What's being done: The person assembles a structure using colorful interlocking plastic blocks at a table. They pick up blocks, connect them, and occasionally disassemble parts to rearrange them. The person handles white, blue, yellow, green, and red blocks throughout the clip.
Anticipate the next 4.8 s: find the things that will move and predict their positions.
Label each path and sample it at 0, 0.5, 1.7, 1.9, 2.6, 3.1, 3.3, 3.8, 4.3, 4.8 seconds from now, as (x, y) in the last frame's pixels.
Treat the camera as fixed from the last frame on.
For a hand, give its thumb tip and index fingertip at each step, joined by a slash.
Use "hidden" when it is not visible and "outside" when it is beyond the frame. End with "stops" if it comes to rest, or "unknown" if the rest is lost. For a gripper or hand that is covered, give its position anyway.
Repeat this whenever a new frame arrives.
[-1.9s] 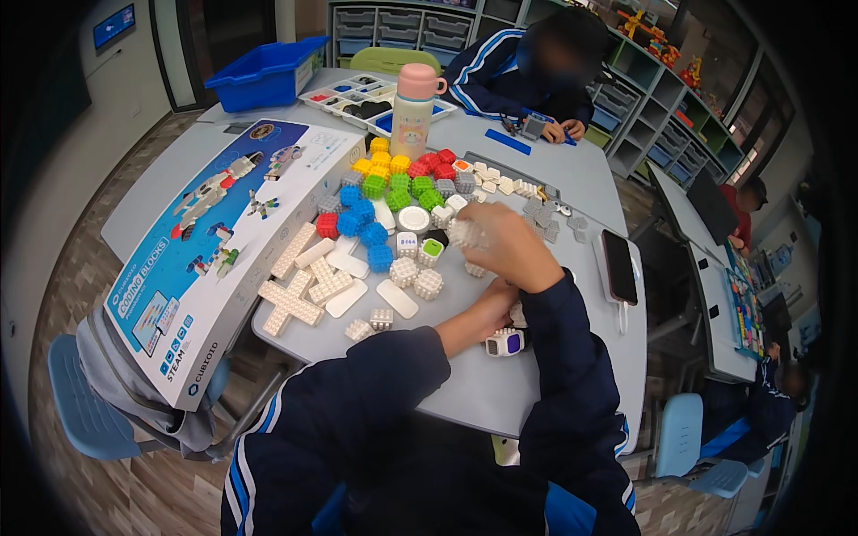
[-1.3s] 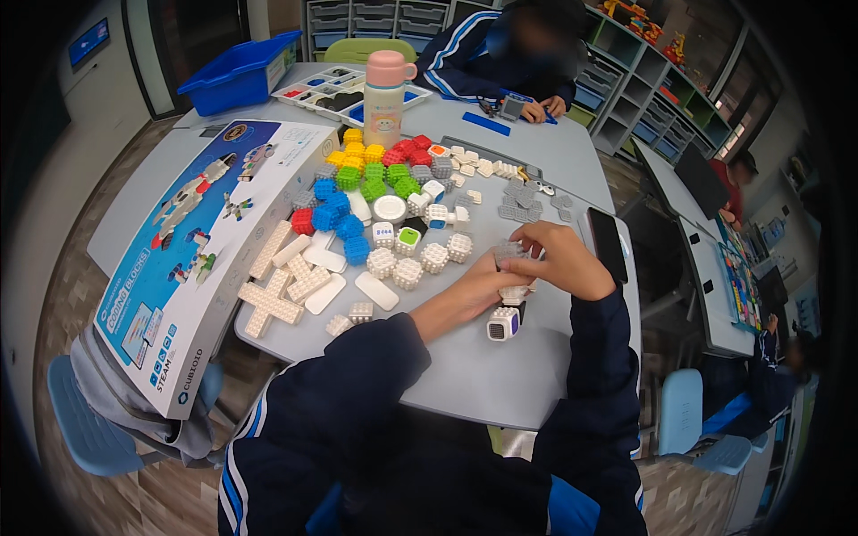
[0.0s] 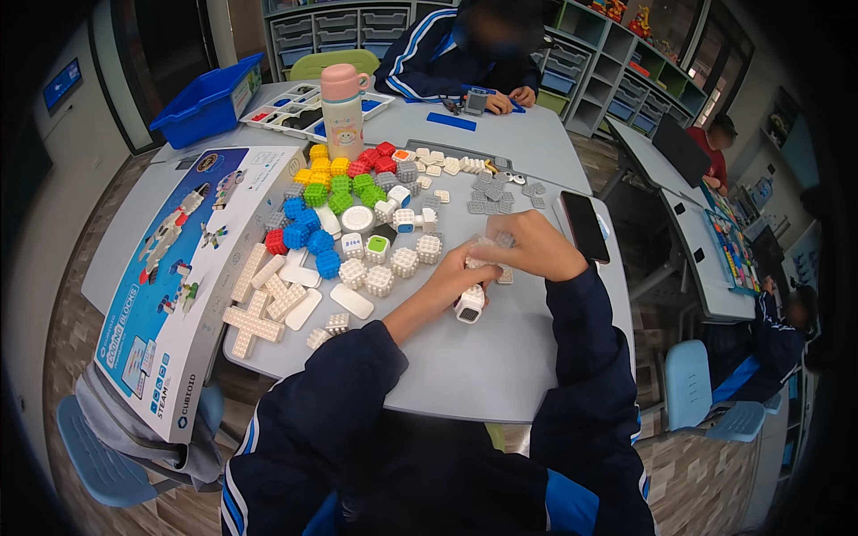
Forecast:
white cube with purple face: (469, 307) (471, 313) (481, 320) (481, 322) (485, 323) (487, 314) (485, 318) (488, 290) (463, 275) (470, 265)
gray studded cube: (503, 240) (520, 231) (488, 201) (462, 212) (445, 194) (417, 201) stops
white motor cube with black circle: (479, 259) (489, 267) (501, 282) (501, 284) (500, 280) (500, 278) (500, 277) (489, 243) (517, 221) (499, 237)
black plastic piece: hidden hidden hidden hidden hidden hidden hidden (475, 258) (471, 249) (467, 239)
left hand: (501, 272)/(497, 258) (505, 285)/(503, 274) (516, 305)/(513, 296) (515, 305)/(513, 298) (511, 302)/(514, 296) (508, 289)/(510, 285) (513, 293)/(515, 280) (500, 268)/(491, 244) (481, 251)/(482, 252) (495, 256)/(475, 238)
right hand: (483, 249)/(494, 241) (503, 208)/(501, 228) (468, 179)/(465, 180) (453, 218)/(446, 200) (440, 206)/(442, 179) (438, 194)/(435, 177) (456, 193)/(455, 182) (485, 248)/(497, 231) (512, 205)/(502, 224) (475, 238)/(486, 245)

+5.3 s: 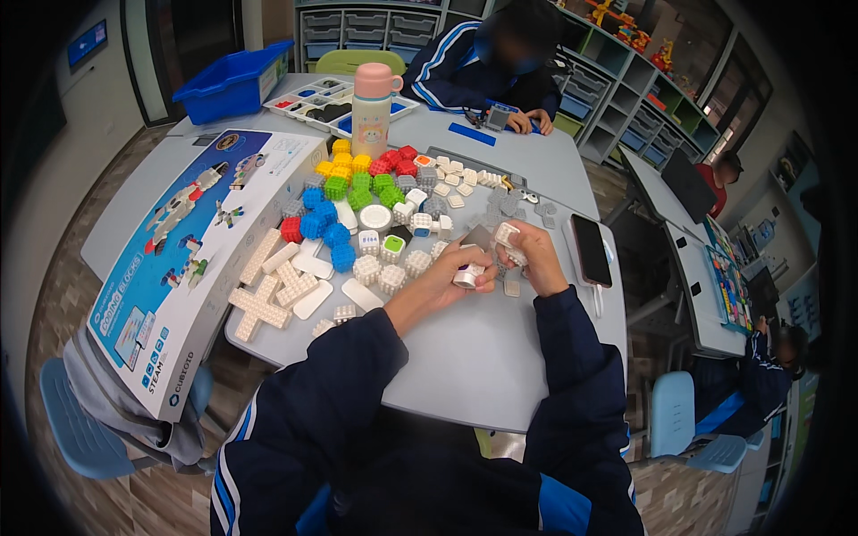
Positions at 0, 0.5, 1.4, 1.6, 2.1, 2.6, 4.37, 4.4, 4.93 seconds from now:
white cube with purple face: (468, 276) (477, 290) (485, 294) (488, 290) (489, 261) (483, 263) hidden hidden (475, 263)
white motor cube with black circle: (509, 239) (516, 227) hidden hidden (528, 262) (520, 269) (540, 265) stops
black plastic piece: (477, 240) (484, 257) (489, 260) (491, 256) (506, 245) (507, 246) (422, 235) (421, 233) (418, 243)
left hand: (490, 263)/(489, 245) (504, 280)/(493, 265) (504, 284)/(495, 263) (504, 279)/(492, 256) (503, 258)/(503, 256) (492, 249)/(497, 255) (499, 263)/(501, 256) (497, 260)/(499, 254) (478, 233)/(488, 248)
right hand: (510, 235)/(501, 248) (516, 204)/(510, 200) (488, 211)/(495, 205) (488, 193)/(492, 190) (510, 240)/(508, 248) (519, 238)/(513, 251) (423, 242)/(426, 227) (422, 240)/(425, 224) (488, 255)/(497, 241)

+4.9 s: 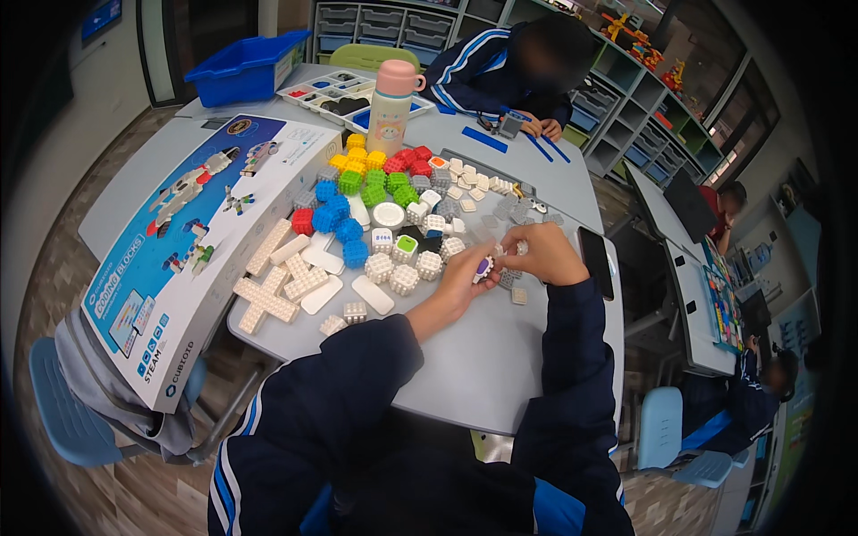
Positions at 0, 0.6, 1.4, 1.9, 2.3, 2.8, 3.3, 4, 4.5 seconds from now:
white cube with purple face: (484, 268) (495, 264) (512, 256) (477, 288) (483, 288) hidden hidden (382, 230) (388, 229)
white motor cube with black circle: (551, 275) (551, 275) (551, 275) (551, 275) (551, 275) (546, 277) (541, 279) (446, 230) (409, 230)
white square connector plate: (519, 296) (519, 296) (519, 296) (519, 296) (517, 295) (520, 221) hidden hidden hidden
left hand: (490, 238)/(498, 254) (502, 252)/(502, 255) (504, 251)/(505, 252) (484, 299)/(476, 279) (481, 298)/(486, 276) (480, 299)/(487, 279) (454, 321)/(466, 304) (383, 243)/(381, 217) (391, 257)/(377, 211)
right hand: (499, 261)/(508, 248) (509, 220)/(506, 214) (543, 249)/(525, 255) (557, 259)/(553, 261) (510, 298)/(521, 285) (522, 223)/(520, 219) (534, 287)/(540, 267) (444, 243)/(450, 219) (415, 236)/(422, 207)

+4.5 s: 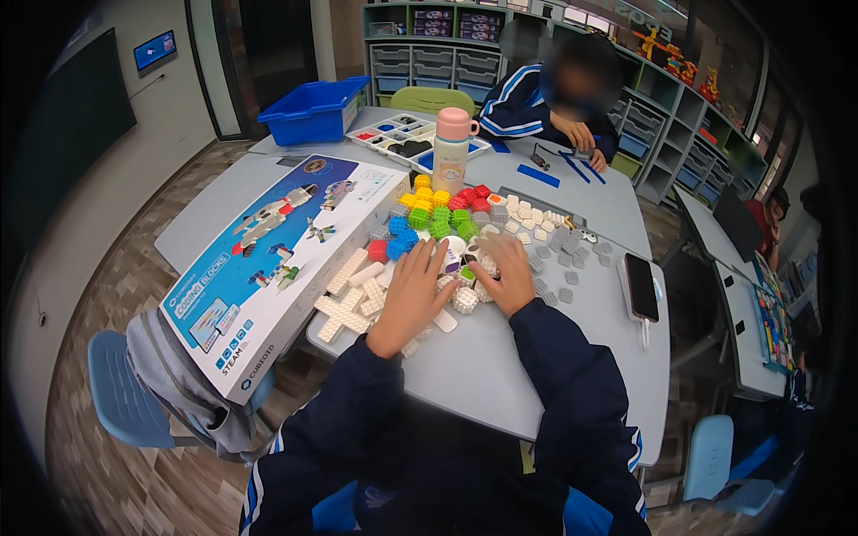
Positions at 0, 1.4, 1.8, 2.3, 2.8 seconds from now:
left hand: (455, 283)/(442, 243) (421, 184)/(418, 171) (434, 193)/(426, 186) (467, 204)/(467, 184) (616, 499)/(650, 481)
right hand: (476, 265)/(481, 240) (499, 248)/(500, 235) stops

